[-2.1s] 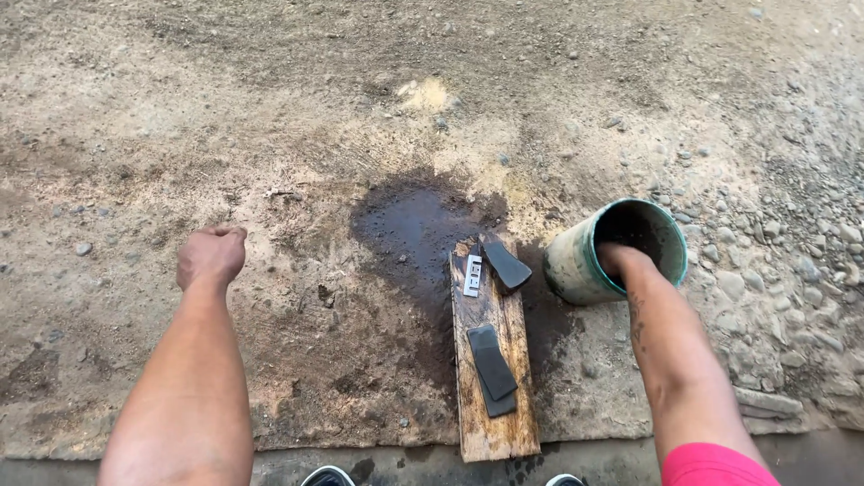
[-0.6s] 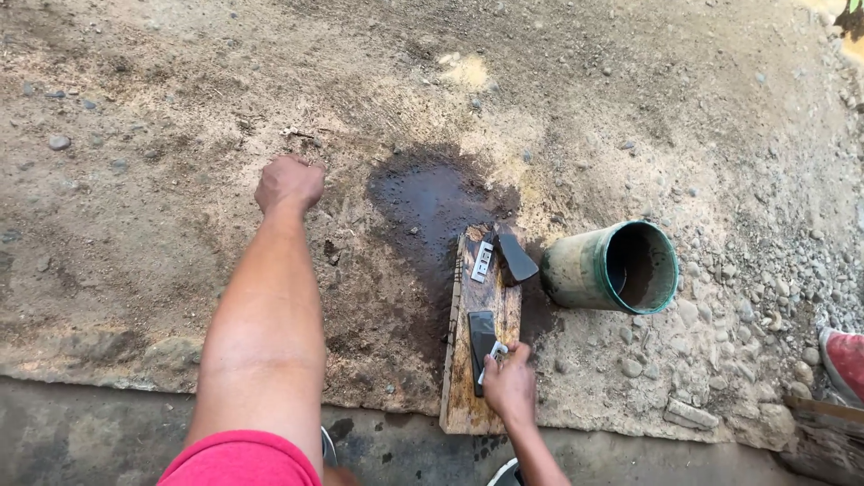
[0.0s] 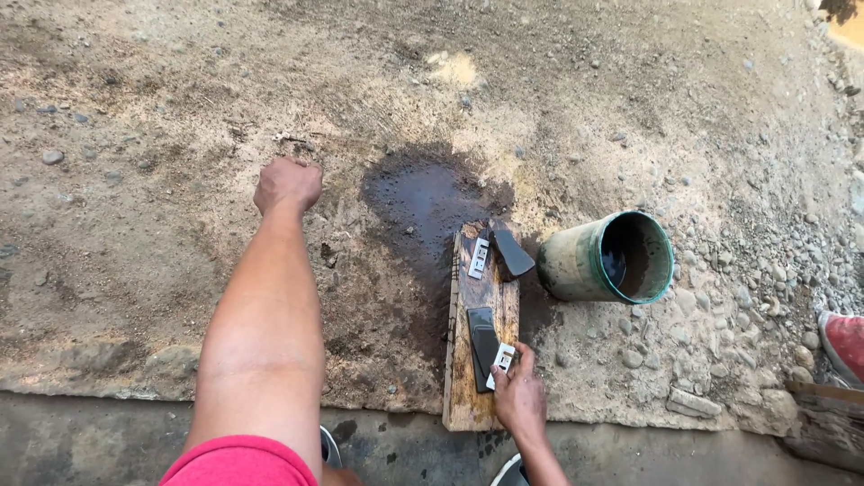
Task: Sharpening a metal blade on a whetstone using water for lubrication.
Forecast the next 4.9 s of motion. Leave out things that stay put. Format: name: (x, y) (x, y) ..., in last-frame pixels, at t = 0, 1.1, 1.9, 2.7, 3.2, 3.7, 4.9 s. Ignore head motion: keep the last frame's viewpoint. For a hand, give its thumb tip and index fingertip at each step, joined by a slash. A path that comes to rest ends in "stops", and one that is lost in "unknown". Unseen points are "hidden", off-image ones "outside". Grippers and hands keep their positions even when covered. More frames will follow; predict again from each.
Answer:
silver metal clipper blade: (501, 364) (495, 359) (480, 338) (482, 360) (486, 339) (487, 326) (485, 362)
right hand: (497, 366)/(521, 342) (493, 356)/(512, 339) (480, 344)/(491, 324) (483, 355)/(492, 336) (486, 344)/(497, 329) (489, 330)/(501, 314) (485, 354)/(499, 339)

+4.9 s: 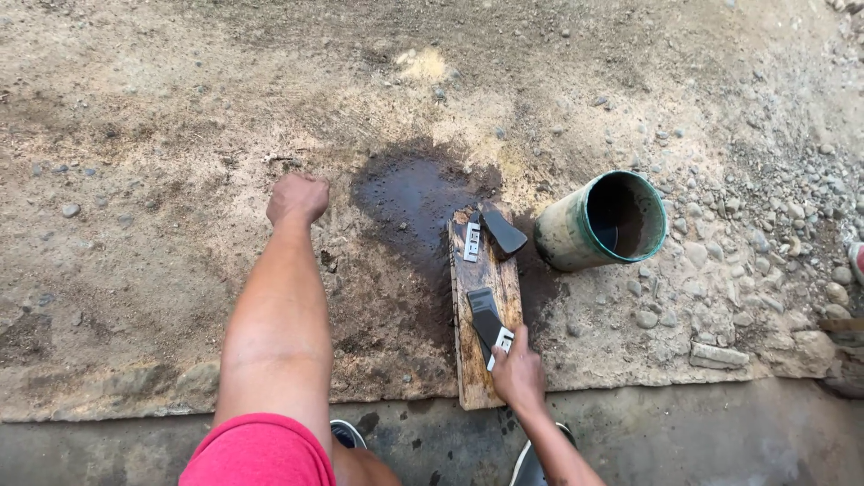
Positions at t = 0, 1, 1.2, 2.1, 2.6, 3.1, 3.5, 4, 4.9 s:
silver metal clipper blade: (499, 347) (499, 315) (499, 314) (499, 344) (499, 330) (501, 288) (500, 326) (504, 301) (503, 322)
right hand: (498, 339)/(511, 323) (500, 323)/(515, 310) (500, 315)/(514, 302) (502, 346)/(502, 322) (501, 332)/(503, 308) (500, 290)/(514, 268) (499, 340)/(521, 314) (507, 312)/(522, 286) (505, 332)/(517, 301)

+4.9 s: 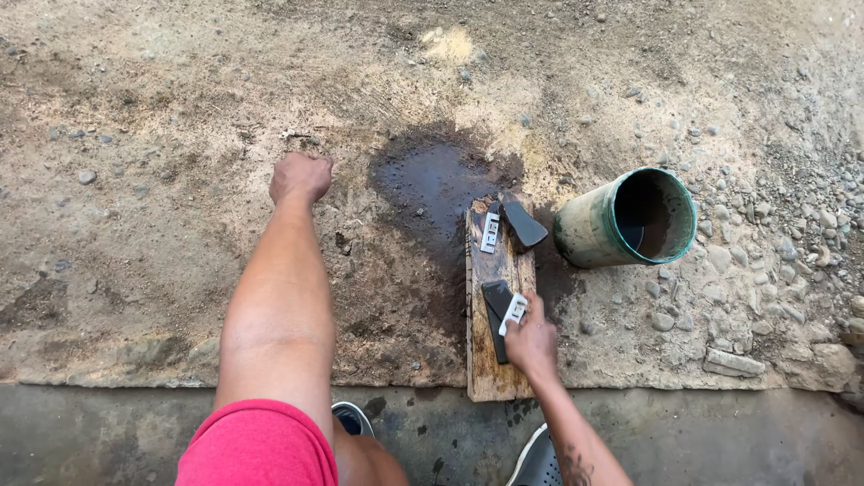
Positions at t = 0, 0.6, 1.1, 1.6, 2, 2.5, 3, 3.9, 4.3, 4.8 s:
silver metal clipper blade: (513, 313) (507, 304) (525, 283) (504, 316) (505, 309) (499, 283) (506, 312) (524, 284) (500, 270) (528, 260)
small flat gray whetstone: (498, 300) (498, 300) (498, 300) (498, 300) (498, 300) (498, 300) (498, 300) (498, 300) (490, 275) (499, 267)
left hand: (321, 169)/(323, 176) (330, 161)/(326, 173) (327, 160)/(324, 173) (331, 168)/(329, 177) (327, 162)/(323, 174) (329, 156)/(324, 168) (333, 155)/(329, 169) (337, 146)/(336, 158) stops
right hand: (515, 324)/(529, 293) (509, 309)/(517, 277) (532, 292)/(542, 281) (502, 314)/(518, 295) (502, 305)/(512, 289) (495, 287)/(515, 271) (501, 309)/(518, 301) (525, 284)/(525, 286) (482, 283)/(503, 268) (503, 235)/(542, 232)

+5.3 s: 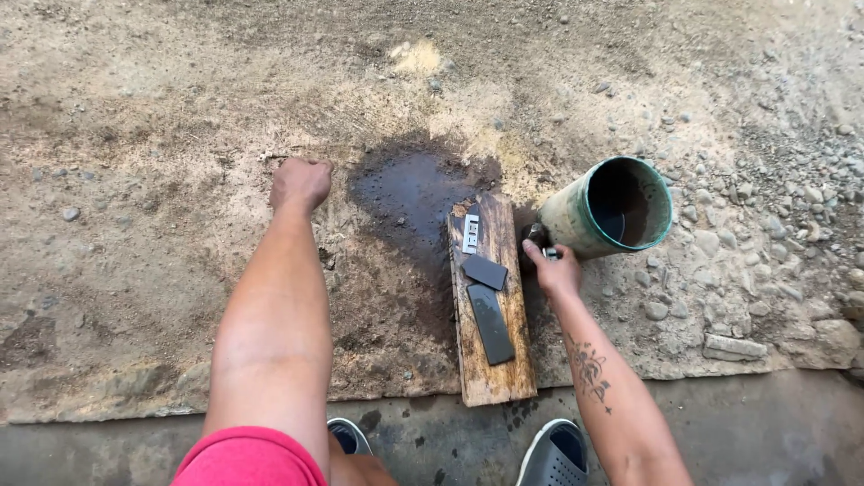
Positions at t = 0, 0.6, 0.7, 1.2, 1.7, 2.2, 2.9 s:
silver metal clipper blade: (549, 252) (551, 266) (539, 290) (547, 297) hidden hidden (504, 347)
dark wedge-shaped whetstone: (535, 239) (534, 275) (522, 306) (518, 319) (542, 332) (534, 328) (489, 326)
left hand: (326, 167)/(320, 181) (315, 173)/(312, 185) (314, 174)/(313, 185) (302, 174)/(299, 184) (428, 209)/(434, 193) (523, 352)/(514, 298) (330, 238)/(274, 263)
right hand: (526, 245)/(557, 246) (540, 273)/(558, 269) (529, 299)/(547, 297) (522, 313)/(553, 305) (607, 231)/(605, 226) (621, 204)/(618, 199) (503, 352)/(513, 313)

